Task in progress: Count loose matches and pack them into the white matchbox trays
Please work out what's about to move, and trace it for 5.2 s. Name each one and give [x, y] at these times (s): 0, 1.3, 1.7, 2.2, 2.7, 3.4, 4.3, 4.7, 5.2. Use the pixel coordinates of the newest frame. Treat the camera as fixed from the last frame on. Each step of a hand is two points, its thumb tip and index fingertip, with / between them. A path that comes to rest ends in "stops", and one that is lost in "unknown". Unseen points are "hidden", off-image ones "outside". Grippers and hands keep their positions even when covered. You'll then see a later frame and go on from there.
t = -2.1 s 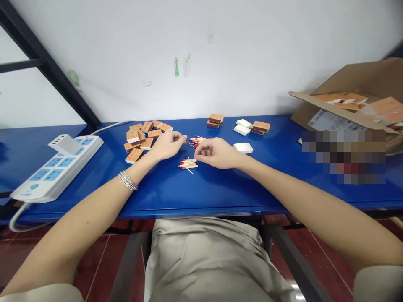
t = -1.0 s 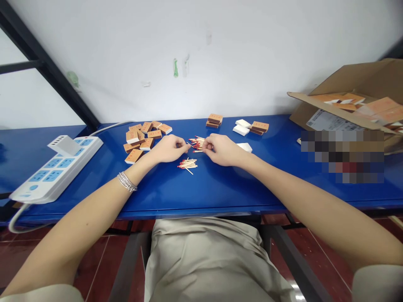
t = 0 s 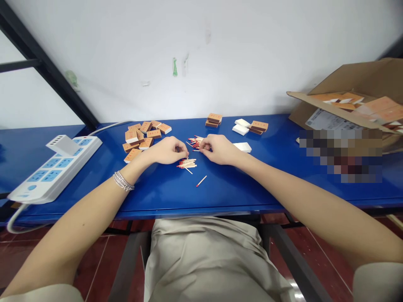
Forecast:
left hand: [186, 156]/[188, 160] [187, 155]/[189, 157] [184, 154]/[188, 156] [181, 147]/[182, 152] stops
right hand: [203, 150]/[201, 152] [212, 146]/[207, 147] [210, 147]/[207, 148] [199, 150]/[196, 150] [213, 149]/[209, 149] [213, 145]/[207, 145] [218, 142]/[213, 142] [215, 146]/[211, 145] [220, 147]/[216, 148]

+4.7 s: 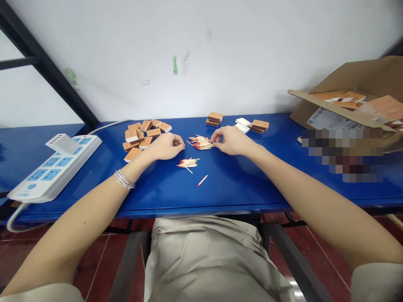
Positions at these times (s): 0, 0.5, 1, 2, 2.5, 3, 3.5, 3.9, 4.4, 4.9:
single red-tipped match: hidden hidden hidden hidden hidden hidden hidden [200, 150] [189, 156] hidden
right hand: [215, 145]/[211, 144] [220, 146]/[216, 147] [209, 146]/[204, 147] [213, 141]/[212, 143] [205, 149]/[202, 150] [213, 152]/[210, 152] [198, 152]/[197, 154] [206, 149]/[205, 150] [198, 153]/[196, 154] [211, 148]/[208, 148]

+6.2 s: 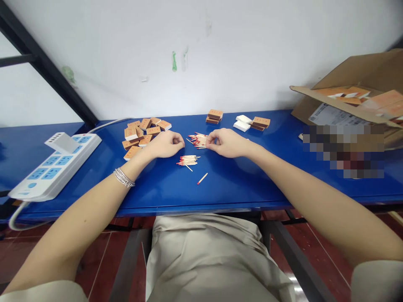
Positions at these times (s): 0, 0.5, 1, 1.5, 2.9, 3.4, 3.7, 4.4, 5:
single red-tipped match: hidden hidden hidden hidden [195, 147] [195, 150] [195, 148] [194, 157] hidden
left hand: [181, 146]/[183, 149] [188, 153]/[189, 149] [189, 173]/[189, 158] [185, 167]/[189, 158] [194, 149]/[192, 151] [188, 137]/[190, 149] [189, 141]/[189, 151] [187, 164]/[187, 161] [183, 167]/[187, 160]
right hand: [209, 147]/[207, 149] [201, 157]/[199, 153] [202, 162]/[199, 160] [204, 157]/[199, 155] [200, 145]/[201, 150] [200, 149]/[199, 150] [200, 148]/[199, 151] [203, 158]/[200, 158] [195, 170]/[194, 166]

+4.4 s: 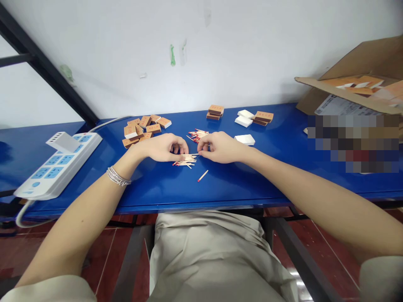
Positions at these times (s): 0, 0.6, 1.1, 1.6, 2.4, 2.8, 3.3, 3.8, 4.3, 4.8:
single red-tipped match: [203, 175] [203, 175] [203, 175] [203, 175] [203, 175] [201, 177] [194, 154] hidden hidden hidden
left hand: [187, 161]/[187, 158] [183, 164]/[187, 158] [181, 162]/[186, 158] [182, 159]/[186, 156] [184, 168]/[182, 157] [187, 163]/[184, 159] [184, 169]/[181, 157] [189, 167]/[186, 158] [193, 164]/[191, 156] [194, 165]/[185, 166]
right hand: [204, 155]/[200, 155] [195, 167]/[195, 164] [198, 164]/[195, 164] [200, 162]/[199, 164] [207, 173]/[203, 163] [207, 176]/[205, 177] [199, 155]/[196, 154] [203, 156]/[200, 157] [195, 171]/[194, 157] [192, 165]/[192, 162]

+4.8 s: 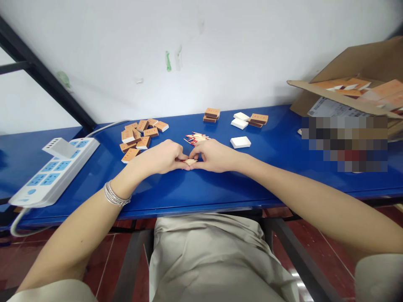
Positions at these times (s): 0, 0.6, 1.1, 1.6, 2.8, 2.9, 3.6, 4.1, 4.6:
white matchbox tray: [241, 142] [241, 142] [241, 142] [241, 142] [236, 153] [226, 161] [214, 174] stops
right hand: [189, 168]/[190, 165] [193, 166]/[190, 162] [206, 149]/[205, 140] [225, 134]/[225, 128] [236, 161]/[231, 151] [226, 169]/[221, 158] [191, 162]/[190, 158] [192, 164]/[193, 161] [196, 165]/[195, 161]

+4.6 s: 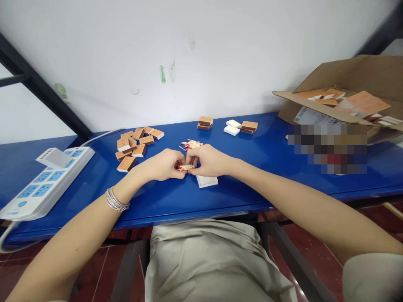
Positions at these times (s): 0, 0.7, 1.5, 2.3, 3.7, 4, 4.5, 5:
bunch of red-tipped matches: [185, 167] [186, 168] [187, 168] [190, 164] [206, 170] stops
left hand: [182, 173]/[180, 171] [182, 174]/[180, 172] [182, 175]/[182, 172] [185, 171]/[181, 169] [210, 182]/[203, 180] [206, 181]/[202, 178] [207, 181]/[199, 180] [207, 181]/[198, 180]
right hand: [191, 172]/[189, 168] [193, 172]/[191, 167] [192, 175]/[191, 165] [195, 171]/[195, 162] [214, 177]/[211, 167] [214, 177]/[210, 169] [215, 172]/[210, 167] [214, 176]/[211, 170]

